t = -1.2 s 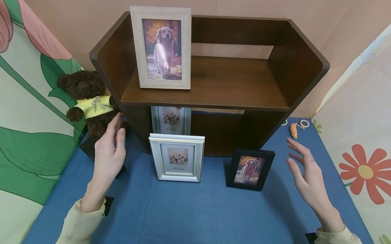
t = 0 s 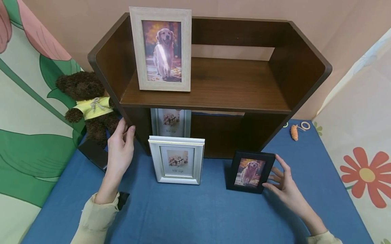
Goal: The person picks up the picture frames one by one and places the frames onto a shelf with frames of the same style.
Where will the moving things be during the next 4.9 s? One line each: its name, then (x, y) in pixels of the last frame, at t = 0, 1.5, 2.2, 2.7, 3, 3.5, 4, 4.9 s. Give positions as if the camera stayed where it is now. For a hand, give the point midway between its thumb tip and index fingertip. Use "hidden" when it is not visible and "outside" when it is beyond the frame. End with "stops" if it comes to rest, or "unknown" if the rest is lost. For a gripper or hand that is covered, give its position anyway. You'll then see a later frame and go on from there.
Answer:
black picture frame with dog photo: (250, 172) (251, 173) (251, 174) (255, 167) (256, 164) (256, 163) (257, 160) (256, 151)
right hand: (268, 170) (271, 170) (275, 170) (280, 164) (281, 162) (283, 160) (283, 157) (283, 148)

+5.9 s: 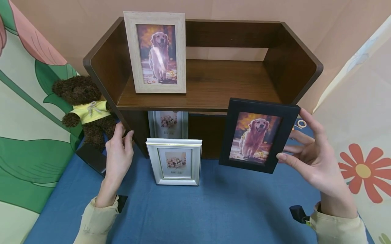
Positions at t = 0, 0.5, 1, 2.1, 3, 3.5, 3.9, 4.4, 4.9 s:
black picture frame with dog photo: (257, 137) (260, 127) (262, 115) (256, 89) (243, 68) (238, 63) (235, 59) stops
right hand: (286, 135) (292, 125) (294, 113) (289, 87) (273, 64) (267, 57) (262, 53) (259, 53) (261, 56)

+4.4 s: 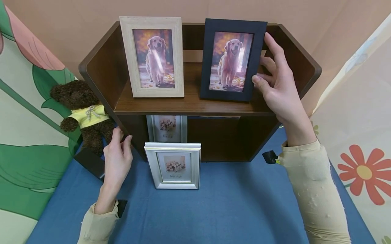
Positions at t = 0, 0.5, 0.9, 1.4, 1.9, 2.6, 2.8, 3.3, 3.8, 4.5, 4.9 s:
right hand: (256, 55) (258, 58) (270, 78) (252, 132) (231, 149) (216, 157) (213, 162) (205, 167) (201, 167) (196, 165) (195, 165)

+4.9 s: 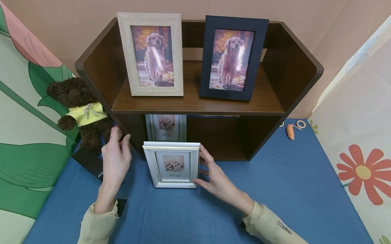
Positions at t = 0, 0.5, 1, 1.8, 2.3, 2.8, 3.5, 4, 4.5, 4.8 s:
silver picture frame with flower photo: (173, 165) (173, 164) (173, 164) (173, 165) (173, 165) (175, 167) (179, 166) (182, 164) (191, 157) (196, 154)
right hand: (194, 164) (194, 164) (194, 163) (194, 162) (194, 163) (196, 163) (201, 162) (204, 161) (213, 154) (217, 151)

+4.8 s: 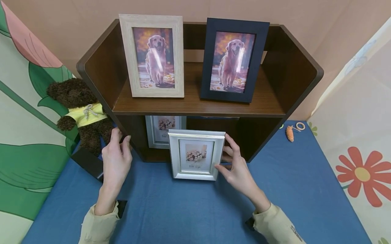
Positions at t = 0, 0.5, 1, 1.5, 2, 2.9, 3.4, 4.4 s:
silver picture frame with flower photo: (196, 155) (203, 150) (209, 142) (214, 136) (215, 132) stops
left hand: (125, 134) (125, 133) (125, 134) (125, 134) (125, 134) (125, 134) (126, 134) (114, 127)
right hand: (217, 152) (224, 146) (230, 139) (234, 131) (234, 126) (236, 125) (234, 135) (295, 120)

